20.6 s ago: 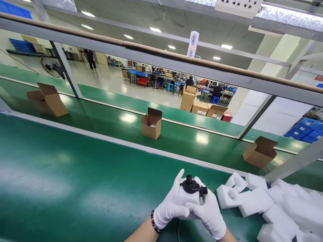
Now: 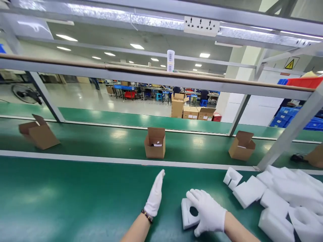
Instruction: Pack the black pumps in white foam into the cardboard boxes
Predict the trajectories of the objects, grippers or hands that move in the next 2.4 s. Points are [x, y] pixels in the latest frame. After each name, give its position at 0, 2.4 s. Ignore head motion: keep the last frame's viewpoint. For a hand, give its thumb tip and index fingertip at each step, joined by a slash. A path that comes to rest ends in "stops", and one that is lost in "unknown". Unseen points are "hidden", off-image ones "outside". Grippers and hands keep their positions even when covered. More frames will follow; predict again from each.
white foam sleeve: [191, 213] [187, 195]
left hand: [160, 178]/[162, 170] [186, 187]/[191, 189]
right hand: [199, 234]/[187, 193] [223, 217]/[217, 197]

